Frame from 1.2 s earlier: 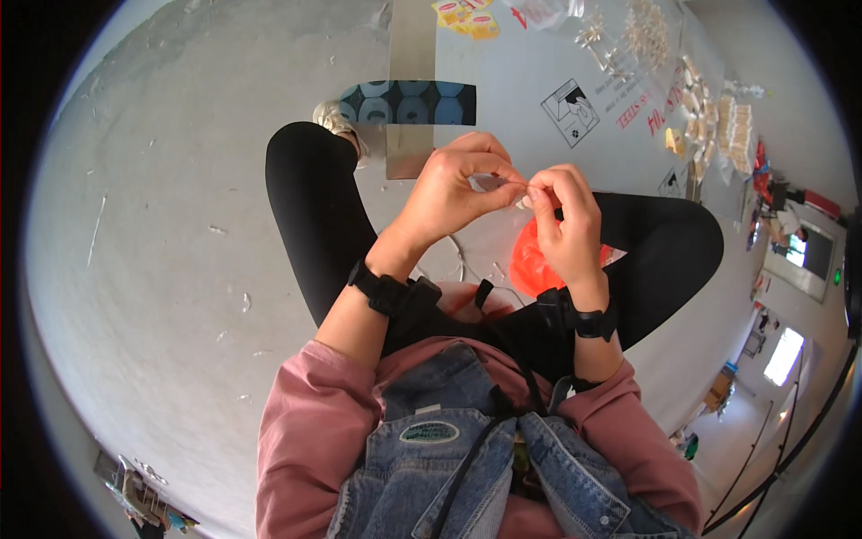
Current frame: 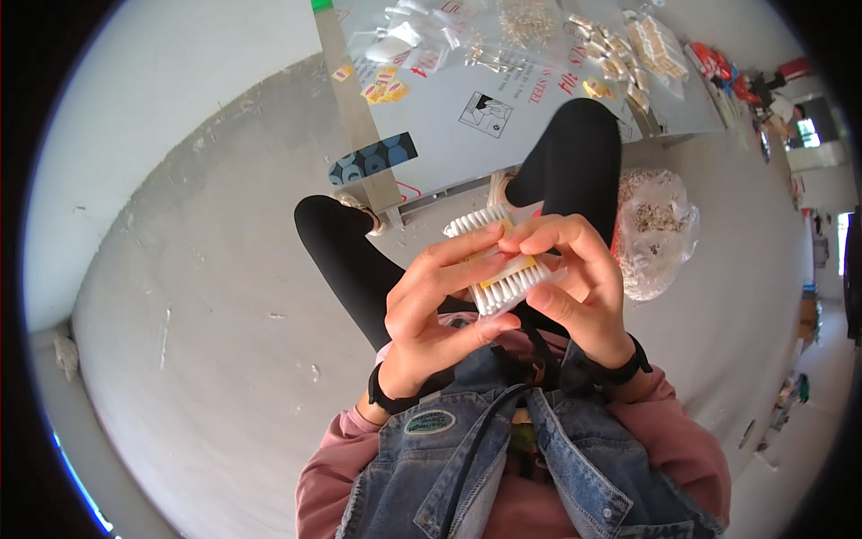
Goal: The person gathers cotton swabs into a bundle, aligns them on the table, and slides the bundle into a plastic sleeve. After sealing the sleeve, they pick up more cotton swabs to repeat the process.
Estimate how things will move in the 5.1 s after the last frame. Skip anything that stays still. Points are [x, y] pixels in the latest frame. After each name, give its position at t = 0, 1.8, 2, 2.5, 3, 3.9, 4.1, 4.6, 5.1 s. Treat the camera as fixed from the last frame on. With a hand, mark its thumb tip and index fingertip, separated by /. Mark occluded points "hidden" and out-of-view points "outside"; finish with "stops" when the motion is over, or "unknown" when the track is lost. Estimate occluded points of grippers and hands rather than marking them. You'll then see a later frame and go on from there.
filled packet of cotton swabs: [496, 261] [576, 140] [625, 77] [625, 77] [625, 77] [625, 77] [625, 77] [625, 77] hidden
clear plastic sleeve: hidden hidden hidden [473, 40] [459, 42] [476, 27] [465, 78] [467, 92] [451, 83]
left hand: [513, 302]/[500, 254] [326, 118]/[341, 111] [338, 128]/[352, 119] [404, 124]/[414, 112] [441, 82]/[432, 70] [434, 81]/[429, 75] [443, 73]/[445, 78] [449, 103]/[450, 102] [449, 101]/[448, 105]
right hand: [525, 294]/[530, 240] [584, 127]/[577, 123] [622, 76]/[616, 75] [491, 62]/[490, 54] [468, 49]/[471, 51] [478, 36]/[479, 39] [483, 72]/[484, 74] [487, 83]/[489, 84] [458, 108]/[453, 89]

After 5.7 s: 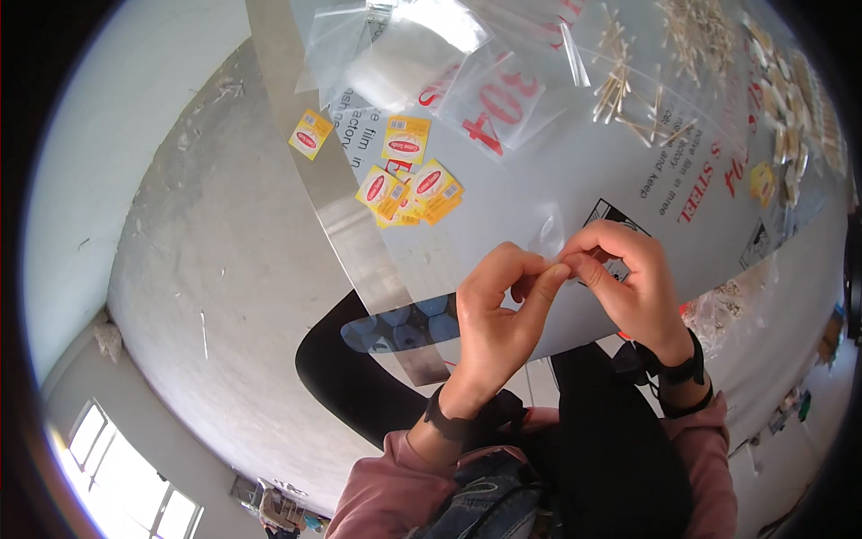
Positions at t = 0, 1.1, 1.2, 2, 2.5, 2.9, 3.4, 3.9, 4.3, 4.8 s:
clear plastic sleeve: [543, 236] [531, 350] [522, 357] [363, 337] [392, 330] [387, 336] [373, 333] stops
bunch of cotton swabs: [613, 81] [613, 81] [613, 81] [613, 81] [613, 81] [613, 81] [613, 81] [622, 68] [602, 95] [558, 225]
left hand: [559, 268]/[545, 275] [546, 362]/[546, 298] [535, 369]/[532, 317] [363, 354]/[346, 322] [385, 354]/[351, 280] [381, 359]/[360, 287] [557, 262]/[581, 202] [594, 144]/[601, 85] [599, 155]/[590, 89] [532, 255]/[541, 206]
right hand: [567, 262]/[570, 259] [552, 369]/[563, 354] [545, 386]/[555, 365] [553, 348]/[552, 321] [554, 333]/[553, 311] [587, 259]/[589, 240] [651, 151]/[649, 114] [615, 101]/[620, 51] [594, 126]/[595, 71] [560, 248]/[545, 206]

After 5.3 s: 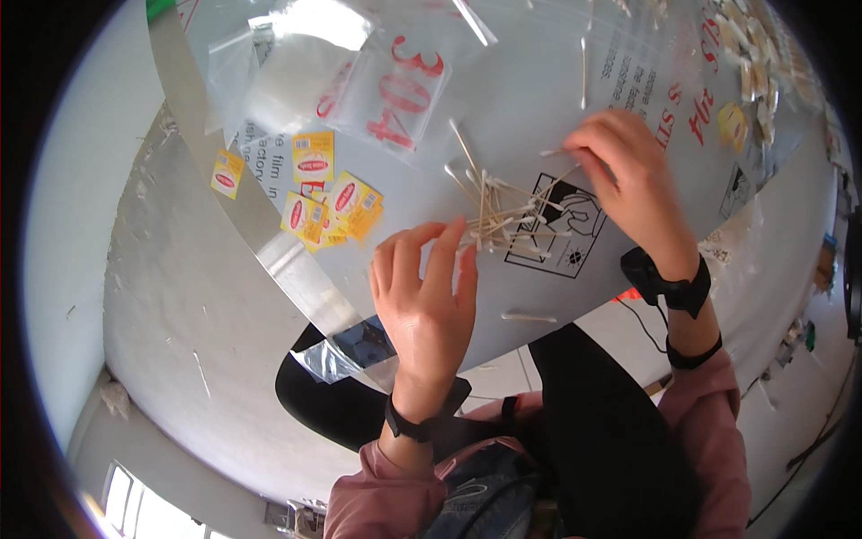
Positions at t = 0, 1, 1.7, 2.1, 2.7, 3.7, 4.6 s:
bunch of cotton swabs: [504, 216] [499, 218] [477, 219] [493, 262] [516, 202] [482, 236] [467, 236]
left hand: [464, 260]/[455, 224] [493, 248]/[492, 218] [453, 255]/[447, 241] [456, 293]/[457, 284] [482, 241]/[486, 213] [560, 285]/[494, 213] [559, 247]/[544, 196]
right hand: [583, 151]/[581, 144] [518, 200]/[476, 182] [538, 203]/[519, 162] [537, 144]/[536, 139] [588, 155]/[568, 137] [582, 189]/[565, 172] [773, 410]/[784, 397]

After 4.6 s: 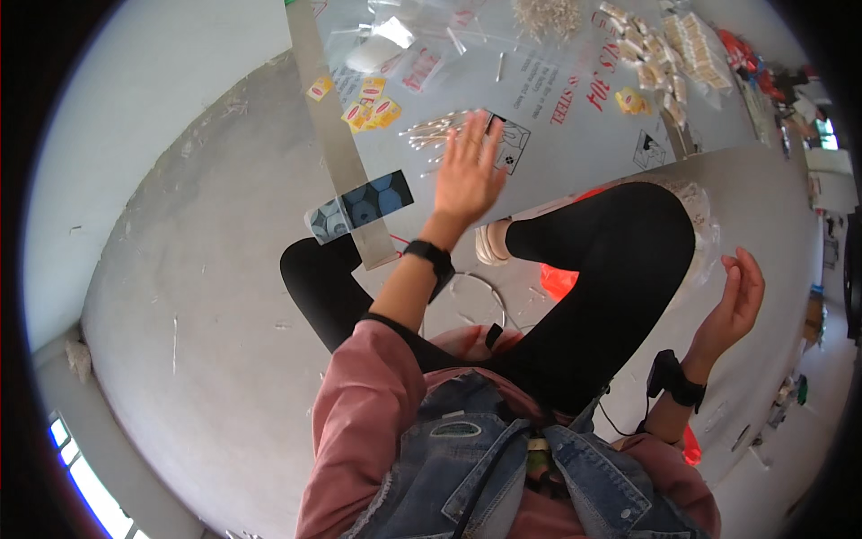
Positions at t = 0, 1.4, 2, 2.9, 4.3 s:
red plastic bag: [559, 280] [610, 241] [622, 228] stops
pair of cotton swabs: hidden [536, 293] [536, 293] hidden [670, 242]
left hand: [502, 172]/[485, 123] [508, 226]/[498, 189] [465, 181]/[441, 144] [469, 179]/[440, 139] [454, 170]/[430, 135]
right hand: [729, 264]/[734, 248] [606, 281]/[617, 273] [532, 304]/[532, 304] [508, 331]/[508, 335] [621, 260]/[626, 252]

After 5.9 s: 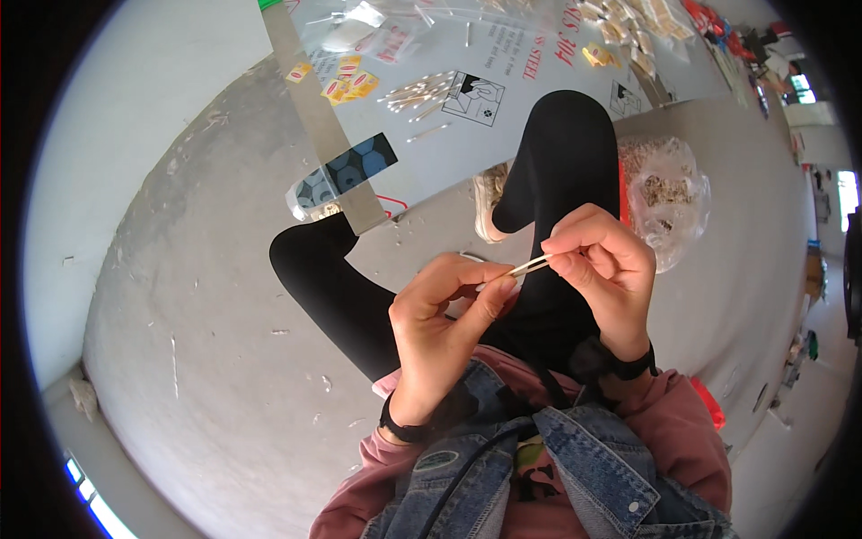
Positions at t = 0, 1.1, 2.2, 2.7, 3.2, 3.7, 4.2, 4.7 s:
pair of cotton swabs: [523, 268] [524, 260] [547, 61] [428, 115] [419, 110] [419, 110] [419, 110] hidden
left hand: [507, 283]/[502, 263] [495, 277]/[494, 256] [251, 413]/[271, 358] [218, 169]/[236, 123] [271, 121]/[315, 95] [261, 121]/[273, 103] [361, 203]/[350, 190] [472, 144]/[421, 110]
right hand: [548, 261]/[547, 241] [548, 258]/[537, 228] [573, 74]/[571, 70] [452, 130]/[447, 122] [446, 126]/[441, 113] [439, 114]/[432, 101] [461, 131]/[451, 122] [466, 98]/[458, 88]

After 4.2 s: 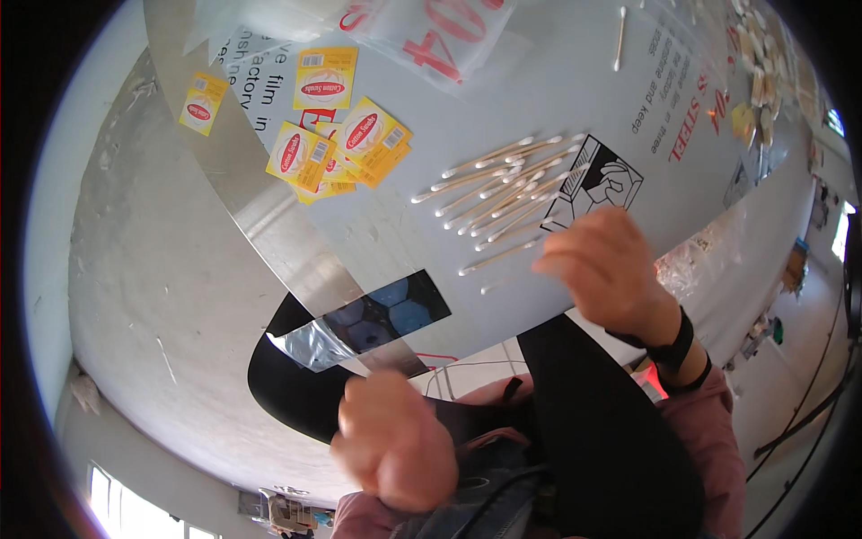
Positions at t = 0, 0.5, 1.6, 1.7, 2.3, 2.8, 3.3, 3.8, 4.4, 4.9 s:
bunch of cotton swabs: [501, 189] [506, 172] [495, 188] [495, 188] [495, 188] [495, 188] [507, 184] [521, 196] [513, 194] [512, 168]
left hand: [405, 377]/[390, 375] [564, 247]/[495, 173] [498, 292]/[452, 242] [496, 299]/[452, 252] [452, 272]/[384, 206] [400, 255]/[343, 183] [420, 200]/[381, 122] [415, 266]/[375, 178] [578, 250]/[518, 164] [588, 216]/[512, 122]
right hand: [563, 258]/[555, 251] [589, 193]/[587, 180] [636, 199]/[643, 188] [657, 213]/[664, 203] [615, 170]/[621, 119] [625, 163]/[604, 103] [590, 161]/[539, 107] [649, 193]/[598, 132] [656, 195]/[606, 132] [660, 196]/[610, 139]

